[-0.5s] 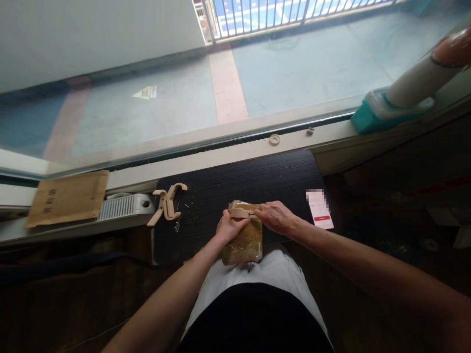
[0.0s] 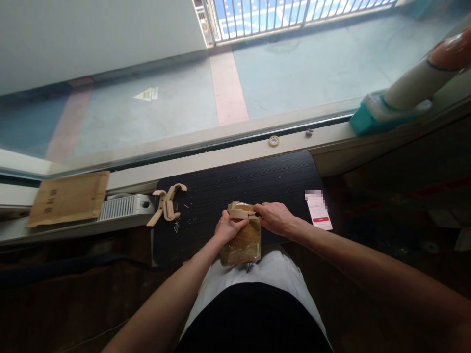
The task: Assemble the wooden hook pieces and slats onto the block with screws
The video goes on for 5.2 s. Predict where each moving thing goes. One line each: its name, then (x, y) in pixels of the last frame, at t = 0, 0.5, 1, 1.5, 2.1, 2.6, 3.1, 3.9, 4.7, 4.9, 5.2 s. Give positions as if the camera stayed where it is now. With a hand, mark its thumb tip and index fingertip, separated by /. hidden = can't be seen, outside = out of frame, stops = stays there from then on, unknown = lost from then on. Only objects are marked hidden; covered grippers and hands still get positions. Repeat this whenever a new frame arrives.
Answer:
brown tape-wrapped block: (242, 239) (243, 239) (243, 239) (242, 239) (242, 240) (241, 239) (243, 236) (240, 236) (240, 234) (236, 231) (237, 232)
black-handled screwdriver: (256, 214) (258, 213) (255, 213) (257, 214) (260, 214) (258, 213) (273, 208) (261, 204) (255, 213) (244, 223) (242, 225)
left hand: (247, 220)/(233, 216) (249, 220)/(233, 215) (248, 219)/(233, 215) (248, 220)/(233, 215) (249, 220)/(234, 215) (248, 220)/(233, 216) (243, 222)/(232, 213) (236, 222)/(236, 217) (239, 223)/(229, 213) (236, 223)/(223, 213) (236, 224)/(224, 212)
right hand: (258, 217)/(257, 214) (259, 212)/(259, 213) (258, 216)/(257, 218) (258, 214)/(255, 214) (259, 214)/(260, 213) (259, 213)/(258, 215) (272, 212)/(270, 206) (257, 213)/(256, 208) (259, 219)/(253, 208) (248, 229)/(243, 224) (245, 230)/(242, 228)

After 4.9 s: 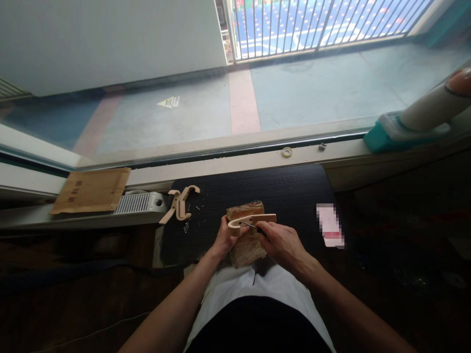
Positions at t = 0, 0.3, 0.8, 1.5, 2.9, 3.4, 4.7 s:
wooden hook piece: (250, 220) (252, 220) (256, 219) (251, 216) (245, 213) (243, 213) (234, 210)
black-handled screwdriver: (257, 227) (255, 230) (254, 225) (252, 225) (259, 215) (250, 212) hidden
left hand: (248, 228)/(235, 217) (247, 228)/(236, 215) (248, 228)/(239, 214) (243, 225)/(231, 206) (248, 228)/(234, 216) stops
right hand: (262, 234)/(256, 229) (258, 234)/(254, 233) (259, 233)/(254, 233) (259, 231)/(255, 231) (261, 217)/(262, 218) (251, 213)/(254, 216) (240, 220)/(240, 218)

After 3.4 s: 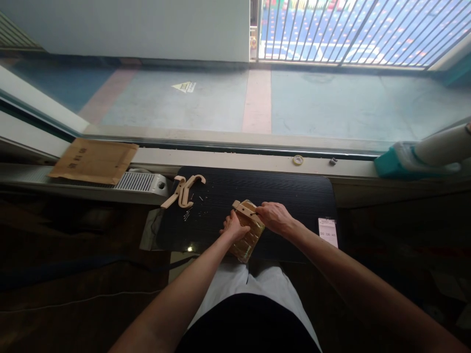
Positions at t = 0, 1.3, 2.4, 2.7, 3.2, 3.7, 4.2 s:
brown tape-wrapped block: (247, 233) (246, 237) (255, 239) (255, 239) (256, 240) (256, 241) hidden
wooden hook piece: (247, 212) (238, 207) (244, 219) (242, 220) (241, 221) (241, 221) hidden
left hand: (249, 228)/(235, 213) (249, 229)/(235, 212) (254, 235)/(240, 229) (253, 238)/(243, 234) unknown
right hand: (258, 213)/(259, 217) (245, 219)/(246, 217) (253, 214)/(254, 214) (251, 217)/(254, 221) (250, 217)/(251, 213) (247, 214)/(248, 214) (244, 219)/(246, 223)

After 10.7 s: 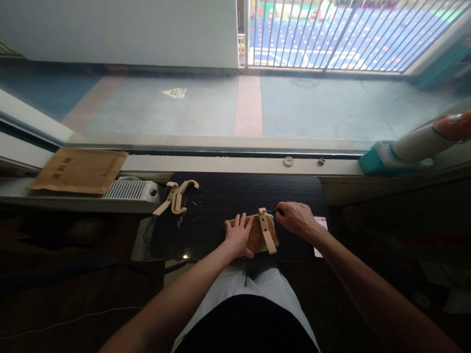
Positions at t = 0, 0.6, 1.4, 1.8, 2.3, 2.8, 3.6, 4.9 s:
black-handled screwdriver: (277, 211) (269, 216) hidden hidden hidden (263, 217) (274, 218) (269, 229)
right hand: (278, 212)/(278, 213) (273, 216)/(272, 219) (267, 217)/(267, 220) (264, 215)/(265, 219) (265, 215)/(265, 218) (268, 215)/(266, 216) (276, 215)/(281, 221) (273, 231)/(271, 234)

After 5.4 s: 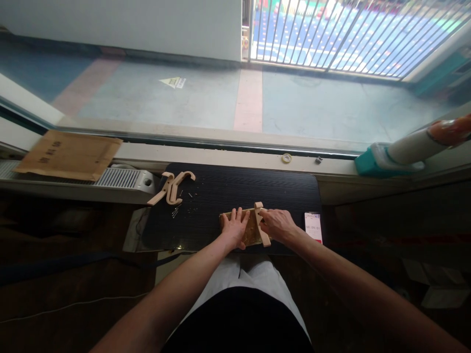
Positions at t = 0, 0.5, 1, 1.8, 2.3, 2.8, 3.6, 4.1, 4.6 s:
black-handled screwdriver: hidden hidden hidden hidden (263, 223) (270, 224) (280, 226) (269, 237) (266, 238)
right hand: (262, 219)/(263, 220) (264, 218)/(265, 222) (270, 222)/(270, 227) (265, 225)/(264, 226) (267, 223)/(266, 221) (265, 217)/(268, 220) (280, 227)/(277, 233) (263, 239)/(267, 246) (261, 239)/(265, 243)

